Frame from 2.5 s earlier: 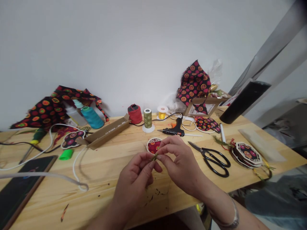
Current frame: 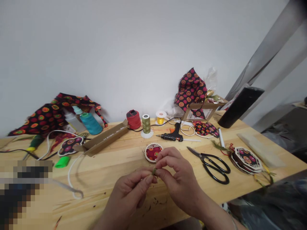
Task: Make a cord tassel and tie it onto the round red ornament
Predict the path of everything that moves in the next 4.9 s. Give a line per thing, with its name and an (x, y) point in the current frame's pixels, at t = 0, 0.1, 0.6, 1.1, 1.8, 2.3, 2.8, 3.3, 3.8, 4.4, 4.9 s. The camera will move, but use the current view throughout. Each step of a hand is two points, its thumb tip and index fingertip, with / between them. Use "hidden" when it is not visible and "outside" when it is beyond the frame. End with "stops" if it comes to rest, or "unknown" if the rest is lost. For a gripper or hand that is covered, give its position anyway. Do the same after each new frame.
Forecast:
green thread tassel: (154, 172) (153, 172) (152, 173) (152, 174) (153, 172) (163, 160) (153, 169) (156, 170) (156, 169) (155, 171) (154, 174)
left hand: (154, 176)/(158, 184) (153, 176)/(158, 182) (152, 178)/(160, 180) (152, 178)/(155, 188) (151, 180)/(154, 189) unknown
right hand: (159, 169)/(157, 174) (159, 169)/(156, 174) (158, 171)/(155, 177) (158, 171)/(156, 176) (161, 164)/(159, 168) (170, 153)/(167, 159) (163, 162)/(157, 170) (162, 161)/(158, 171) (161, 161)/(158, 170) (160, 162)/(157, 171) (159, 164)/(155, 174)

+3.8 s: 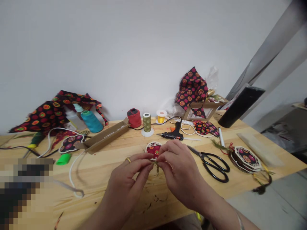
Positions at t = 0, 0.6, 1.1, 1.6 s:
green thread tassel: (157, 166) (156, 168) (155, 172) (152, 174)
left hand: (150, 166)/(156, 166) (155, 159)/(156, 171) (156, 166)/(159, 177) (152, 169)/(155, 179)
right hand: (162, 159)/(159, 167) (161, 159)/(158, 168) (160, 161)/(156, 171) (158, 166)/(156, 172)

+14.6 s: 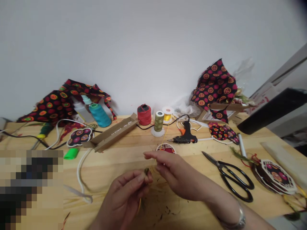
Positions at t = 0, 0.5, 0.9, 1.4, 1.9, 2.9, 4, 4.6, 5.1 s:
green thread tassel: (146, 172) (139, 175) (135, 175) (135, 173) (135, 174) (147, 176) (146, 178) (156, 183) (159, 185)
yellow cord: (154, 164) (146, 177) (150, 172) (150, 172) (153, 156) (158, 181) (159, 173) stops
left hand: (147, 176)/(148, 177) (141, 178)/(141, 178) (137, 174)/(139, 175) (136, 173)/(137, 174) (134, 179)/(137, 177) (147, 179)/(150, 180) (147, 181)/(150, 189) (155, 184)/(160, 193) (158, 188)/(163, 198)
right hand: (158, 165)/(145, 156) (153, 176)/(151, 178) (157, 166)/(157, 171) (156, 168)/(152, 173) (162, 158)/(159, 163) (160, 170)/(158, 183) (156, 164)/(165, 169) (152, 165)/(164, 171) (152, 164)/(165, 170)

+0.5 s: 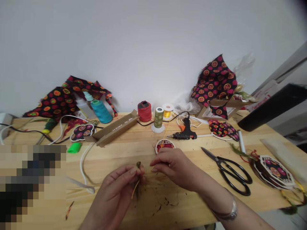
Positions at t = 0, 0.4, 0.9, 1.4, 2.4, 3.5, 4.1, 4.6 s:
green thread tassel: (139, 167) (135, 167) (135, 165) (135, 166) (146, 168) (145, 170) (155, 174) (158, 177)
yellow cord: (145, 169) (149, 164) (149, 165) (152, 149) (156, 173) (158, 166) stops
left hand: (140, 170)/(140, 169) (137, 166)/(138, 166) (135, 165)/(137, 165) (134, 170)/(137, 169) (146, 170)/(149, 171) (146, 173)/(149, 179) (154, 176)/(159, 184) (157, 179)/(161, 188)
right hand: (152, 168)/(150, 170) (156, 159)/(156, 164) (155, 161)/(151, 165) (160, 151)/(157, 155) (158, 163)/(157, 175) (155, 156)/(164, 162) (151, 157)/(163, 164) (151, 157)/(163, 163)

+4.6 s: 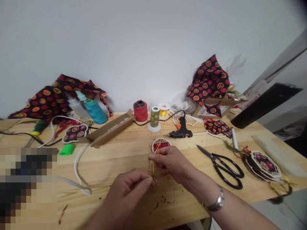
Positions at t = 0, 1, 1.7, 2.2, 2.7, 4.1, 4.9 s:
green thread tassel: (154, 176) (151, 168) (149, 164) (149, 166) (145, 165) (144, 166) (145, 168)
yellow cord: (153, 166) (154, 161) (152, 161) (152, 158) (149, 160) (148, 161) (147, 164)
black scissors: (221, 165) (221, 165) (221, 165) (221, 165) (217, 163) (171, 170) (172, 172)
left hand: (153, 178)/(158, 187) (150, 169)/(154, 172) (146, 168)/(150, 172) (147, 168)/(151, 171) (145, 166)/(148, 168) (146, 168)/(149, 172) (147, 170)/(150, 174)
right hand: (147, 156)/(160, 162) (150, 153)/(156, 161) (149, 157)/(157, 164) (157, 151)/(160, 162) (227, 169)/(220, 160) (162, 168)/(168, 191) (161, 175)/(172, 190)

